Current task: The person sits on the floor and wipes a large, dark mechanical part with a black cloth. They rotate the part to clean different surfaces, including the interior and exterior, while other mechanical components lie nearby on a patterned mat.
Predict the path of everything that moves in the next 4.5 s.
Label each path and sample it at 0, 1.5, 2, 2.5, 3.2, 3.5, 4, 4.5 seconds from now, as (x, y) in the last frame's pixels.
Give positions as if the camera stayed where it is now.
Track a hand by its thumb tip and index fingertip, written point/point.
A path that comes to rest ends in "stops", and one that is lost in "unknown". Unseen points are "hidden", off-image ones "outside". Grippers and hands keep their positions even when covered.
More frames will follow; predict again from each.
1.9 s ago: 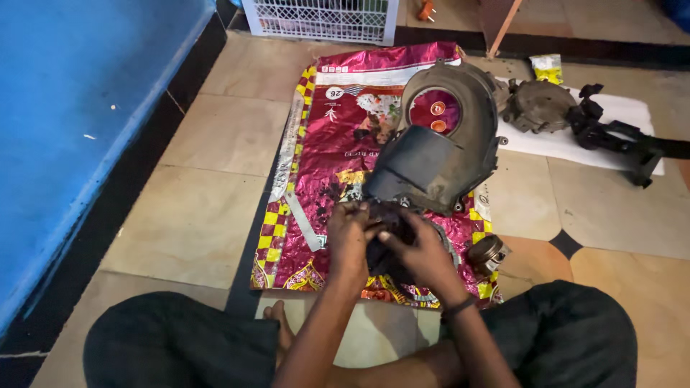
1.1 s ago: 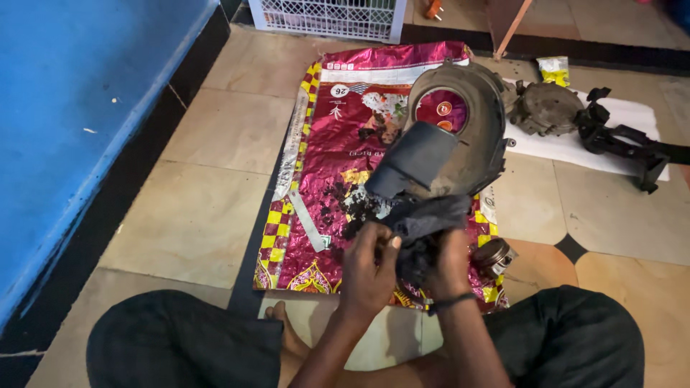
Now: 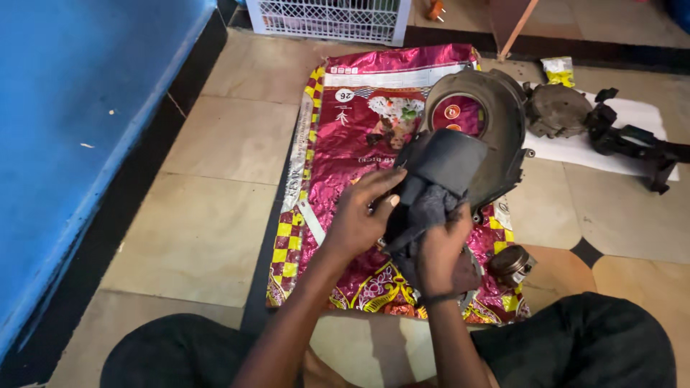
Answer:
large dark plastic engine shroud: (464, 145) (473, 140) (474, 136) (479, 139) (462, 155) (456, 156) (474, 142) (431, 111)
black cloth: (423, 226) (429, 236) (427, 235) (442, 241) (394, 247) (381, 240) (394, 256) (402, 259)
left hand: (395, 200)/(403, 172) (405, 202)/(403, 169) (417, 211)/(397, 159) (412, 207)/(400, 167) (317, 201)/(319, 201) (320, 208)/(323, 209) (345, 223)/(348, 230) (357, 228)/(361, 223)
right hand: (427, 201)/(439, 188) (445, 203)/(457, 182) (445, 188)/(463, 180) (465, 222)/(463, 203) (506, 168)/(469, 191) (397, 113)/(422, 118) (456, 169)/(456, 153) (434, 169)/(437, 140)

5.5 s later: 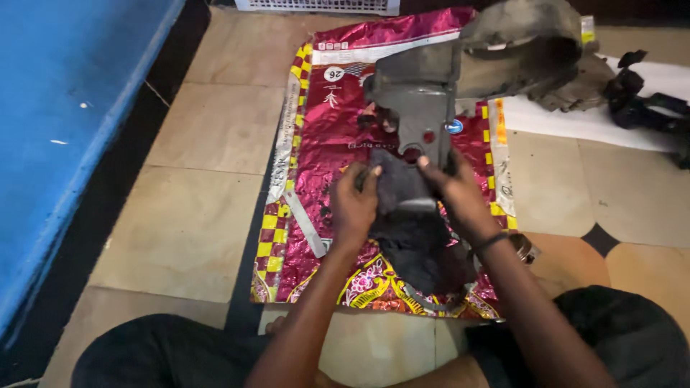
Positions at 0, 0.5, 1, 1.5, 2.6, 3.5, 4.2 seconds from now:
large dark plastic engine shroud: (447, 86) (431, 83) (438, 80) stops
black cloth: (408, 221) (403, 225) (404, 209) (383, 218) (387, 219) (384, 217) (414, 237)
left hand: (378, 171)/(371, 180) (396, 207)/(383, 170) (376, 166)/(374, 165) (307, 177)/(315, 166) (339, 167)/(339, 164) (338, 125)/(326, 132) (392, 184)/(387, 171)
right hand: (424, 164)/(428, 146) (426, 152)/(428, 147) (423, 172)/(431, 157) (433, 149)/(437, 152) (429, 147)/(428, 148) (430, 149)/(434, 148) (436, 149)/(439, 148)

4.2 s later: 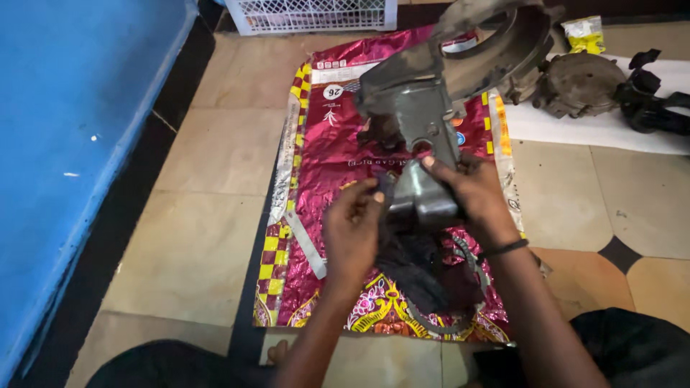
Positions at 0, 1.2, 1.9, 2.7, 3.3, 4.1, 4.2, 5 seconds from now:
black cloth: (408, 253) (413, 262) (419, 262) (422, 245) (428, 246) (418, 252) (415, 254) (417, 260)
left hand: (383, 199)/(378, 185) (379, 201)/(374, 192) (397, 189)/(397, 182) (398, 223)/(401, 209) (403, 206)/(403, 197) (380, 191)/(378, 186) (378, 191)/(377, 184) (387, 195)/(389, 188)
right hand: (429, 162)/(434, 160) (422, 157)/(425, 159) (414, 169)/(418, 162) (410, 178)/(413, 172) (415, 175)/(412, 172) (416, 172)/(408, 176) stops

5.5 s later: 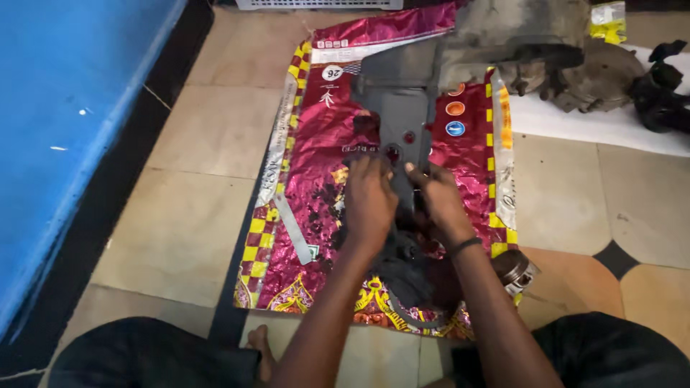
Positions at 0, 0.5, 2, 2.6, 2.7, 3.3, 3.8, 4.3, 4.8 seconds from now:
black cloth: (399, 257) (401, 255) (402, 260) (388, 256) (386, 253) (359, 224) (376, 250) (437, 258) (430, 253)
left hand: (383, 176)/(385, 169) (382, 180)/(383, 171) (392, 171)/(390, 159) (366, 201)/(360, 198) (363, 217)/(358, 212) (297, 131)/(293, 124) (349, 222)/(344, 214) (411, 244)/(401, 240) (402, 239)/(393, 220)
right hand: (409, 166)/(404, 175) (411, 165)/(405, 173) (415, 166)/(413, 178) (422, 173)/(424, 181) (428, 173)/(438, 167) (420, 195)/(432, 195) (422, 201)/(431, 192) (475, 228)/(473, 218) (489, 227)/(486, 195)

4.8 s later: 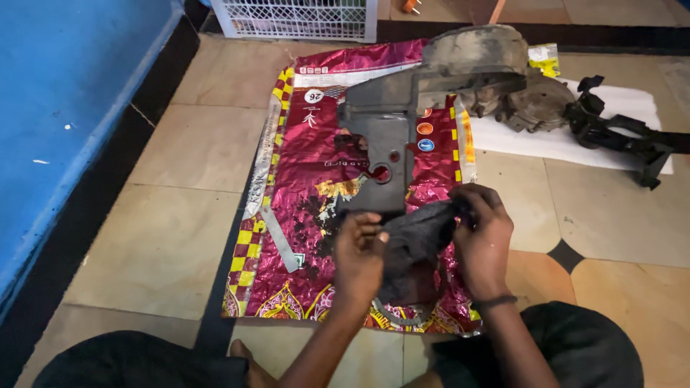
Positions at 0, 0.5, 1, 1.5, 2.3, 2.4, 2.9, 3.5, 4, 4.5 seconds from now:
black cloth: (412, 246) (424, 245) (399, 222) (401, 216) (402, 224) (401, 228) (401, 226) (394, 235) (403, 234) (402, 238)
left hand: (387, 236)/(379, 220) (418, 230)/(412, 204) (378, 175)/(375, 177) (372, 176)/(371, 174) stops
right hand: (459, 220)/(454, 193) (439, 219)/(444, 213) (394, 201)/(406, 188) (402, 156)/(407, 147) (408, 152)/(423, 144) (405, 173)/(417, 163) (403, 152)/(416, 149) (396, 207)/(410, 202) (411, 177)/(424, 183) (419, 196)/(426, 192)

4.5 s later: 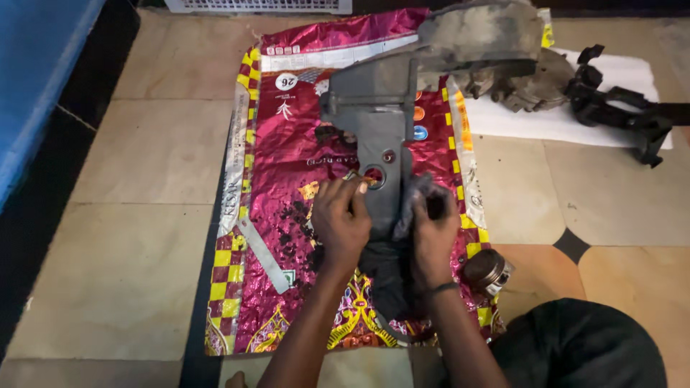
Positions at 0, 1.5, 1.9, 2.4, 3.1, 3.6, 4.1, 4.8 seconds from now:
black cloth: (397, 248) (397, 236) (385, 245) (393, 240) (441, 243) (395, 233) (387, 223) (389, 221)
left hand: (362, 183)/(363, 178) (362, 184)/(363, 179) (358, 184)/(360, 179) (362, 188)/(364, 177) (362, 186)/(361, 180) (354, 188)/(353, 198) (355, 190)/(357, 195) (361, 190)/(364, 192)
right hand: (413, 199)/(421, 193) (394, 165)/(410, 154) (392, 206)/(409, 187) (396, 171)/(421, 148) (512, 230)/(505, 208) (405, 195)/(412, 168) (372, 249)/(389, 208) (385, 241)/(391, 197)

